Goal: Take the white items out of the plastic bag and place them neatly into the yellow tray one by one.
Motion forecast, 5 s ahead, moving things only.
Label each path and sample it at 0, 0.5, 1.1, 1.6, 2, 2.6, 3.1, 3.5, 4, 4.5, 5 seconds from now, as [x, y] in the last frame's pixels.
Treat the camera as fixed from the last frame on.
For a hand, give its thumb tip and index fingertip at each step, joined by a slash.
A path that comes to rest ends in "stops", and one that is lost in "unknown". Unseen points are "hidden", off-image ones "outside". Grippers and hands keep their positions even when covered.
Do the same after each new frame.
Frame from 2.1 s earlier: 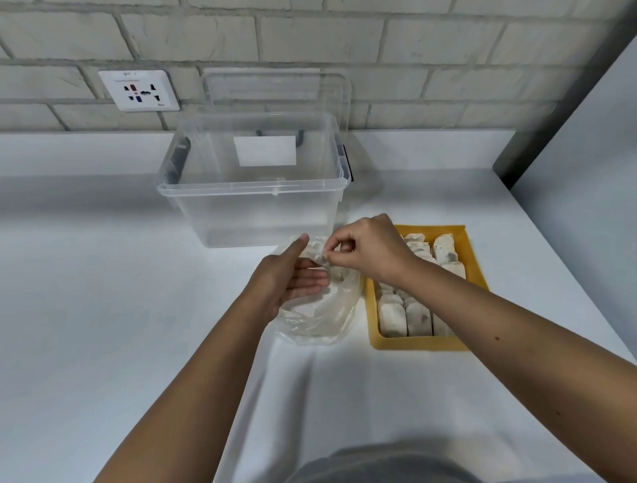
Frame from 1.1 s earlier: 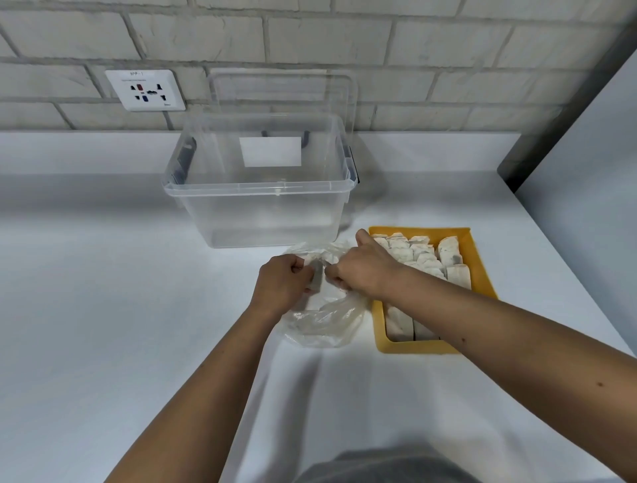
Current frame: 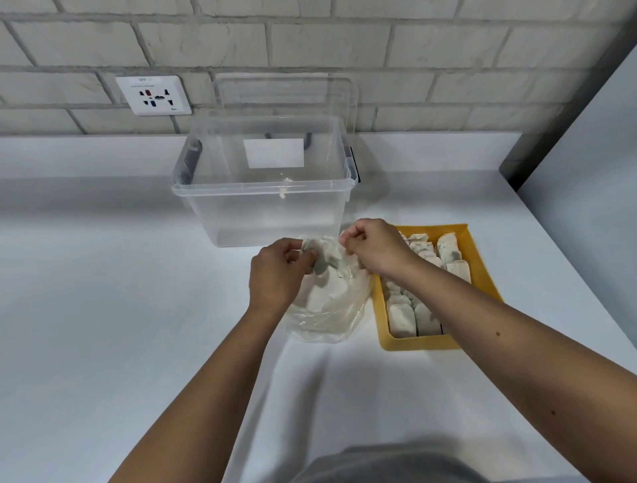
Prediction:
white tea bag: hidden hidden hidden hidden hidden hidden hidden hidden hidden [320, 250] [306, 256]
left hand: [312, 249]/[308, 248] [309, 258]/[307, 257] [300, 258]/[299, 256] [301, 259]/[300, 257] [304, 244]/[304, 245] [317, 253]/[322, 260] [319, 253]/[329, 262] [298, 257]/[306, 259] [295, 262]/[302, 262] [302, 254]/[306, 255] [299, 251]/[295, 242]
right hand: [344, 236]/[342, 243] [332, 273]/[331, 257] [345, 250]/[336, 254] [339, 257]/[344, 250] [340, 244]/[340, 248] [334, 246]/[333, 257] [333, 262]/[336, 256] [348, 258]/[336, 261] [334, 266]/[339, 261] [337, 249]/[335, 255] [336, 247]/[331, 253]

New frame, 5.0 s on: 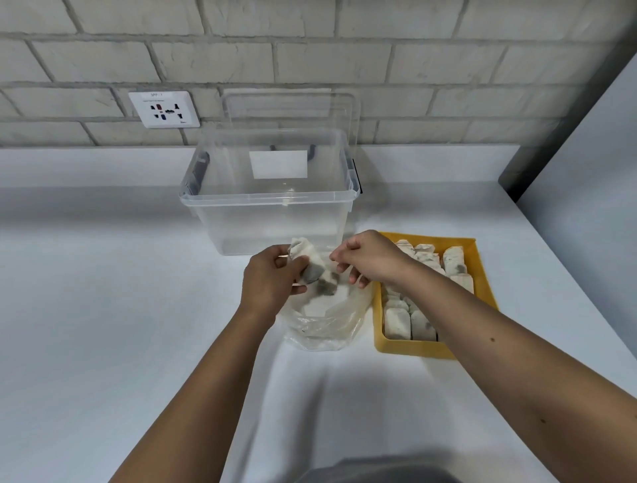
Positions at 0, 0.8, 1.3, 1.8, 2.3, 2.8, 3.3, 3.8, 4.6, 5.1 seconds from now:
clear plastic bag: [326, 314] [320, 310] [326, 313] [358, 291] stops
white tea bag: hidden hidden [326, 297] [382, 269] [475, 301] [466, 297] hidden hidden hidden hidden
white tea bag: [310, 265] [306, 274] [302, 281] [348, 260] [421, 278] [430, 287] [455, 291] [481, 281] [468, 295] hidden
white tea bag: hidden hidden hidden hidden hidden hidden hidden [451, 286] [435, 283] [454, 291]
left hand: [303, 260]/[299, 251] [300, 265]/[300, 258] [299, 269]/[299, 263] [343, 249]/[342, 242] [418, 266]/[416, 264] [430, 274]/[423, 268] [452, 281]/[448, 276] [452, 280]/[441, 271] [435, 273]/[426, 271] [442, 269]/[444, 276]
right hand: [338, 256]/[334, 262] [324, 290]/[336, 278] [325, 294]/[331, 289] [380, 274]/[377, 244] [473, 298]/[480, 296] [461, 277]/[462, 269] [458, 269]/[463, 268] [493, 262]/[495, 265] [474, 276]/[479, 267] [447, 280]/[452, 271]

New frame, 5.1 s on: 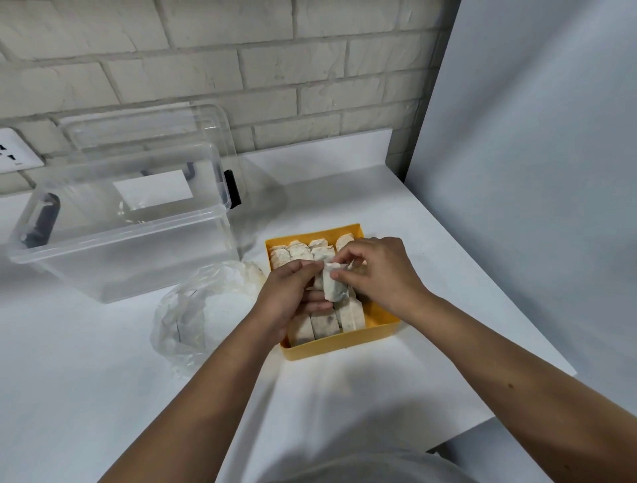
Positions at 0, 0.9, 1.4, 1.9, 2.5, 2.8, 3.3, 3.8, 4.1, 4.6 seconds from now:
white tea bag: [335, 283] [367, 291] [369, 295] [369, 295] hidden hidden hidden hidden hidden hidden
white tea bag: hidden [323, 278] [338, 281] [336, 283] [377, 303] [371, 300] [372, 298] hidden hidden hidden
white tea bag: hidden hidden hidden hidden [321, 273] [324, 273] [354, 274] [375, 306] stops
left hand: [322, 264]/[328, 269] [313, 265]/[316, 271] [331, 268]/[329, 272] [330, 266]/[327, 272] [320, 264]/[317, 264] [320, 269]/[318, 270] [341, 264]/[343, 264] [298, 258]/[301, 259] [229, 269]/[230, 267] [236, 292]/[234, 280]
right hand: [327, 273]/[331, 264] [356, 274]/[362, 267] [332, 259]/[333, 251] [330, 275]/[329, 261] [365, 293]/[369, 284] [358, 287]/[361, 278] [356, 259]/[359, 259] [365, 291]/[370, 282] [319, 278]/[317, 264] [328, 254]/[335, 221]

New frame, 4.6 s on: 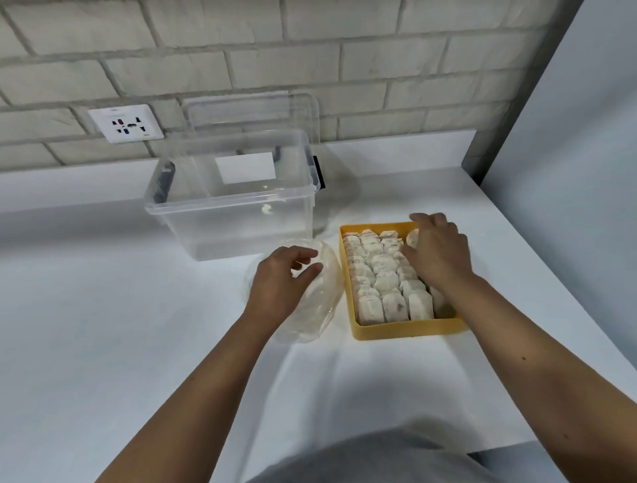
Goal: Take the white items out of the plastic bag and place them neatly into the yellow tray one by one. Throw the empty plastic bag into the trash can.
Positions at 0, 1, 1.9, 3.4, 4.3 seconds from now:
clear plastic bag: [307, 294] [307, 294] [307, 294] [307, 294] [498, 381]
yellow tray: [400, 280] [408, 276] [391, 228] [379, 204] [379, 204]
left hand: [318, 265]/[316, 254] [354, 276]/[359, 263] [347, 229]/[343, 217] [323, 275]/[293, 234] [445, 373]/[449, 349]
right hand: [403, 245]/[413, 214] [460, 260]/[452, 250] [436, 211]/[429, 205] [344, 257]/[348, 237] [530, 363]/[537, 342]

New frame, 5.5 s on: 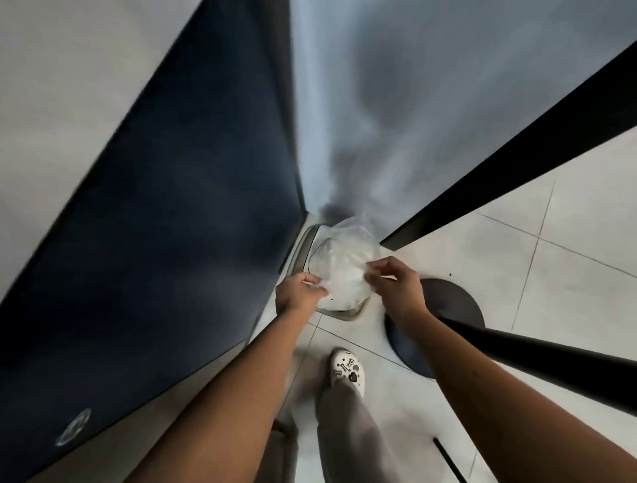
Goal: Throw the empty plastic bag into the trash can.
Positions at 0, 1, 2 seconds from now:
clear plastic bag: [344, 263] [335, 285] hidden
white trash can swing lid: [323, 244] [342, 248] [336, 267]
left hand: [330, 293]/[322, 287] [330, 274]/[319, 277] [324, 261]/[317, 238]
right hand: [366, 278]/[365, 271] [344, 287]/[350, 275] [350, 272]/[354, 243]

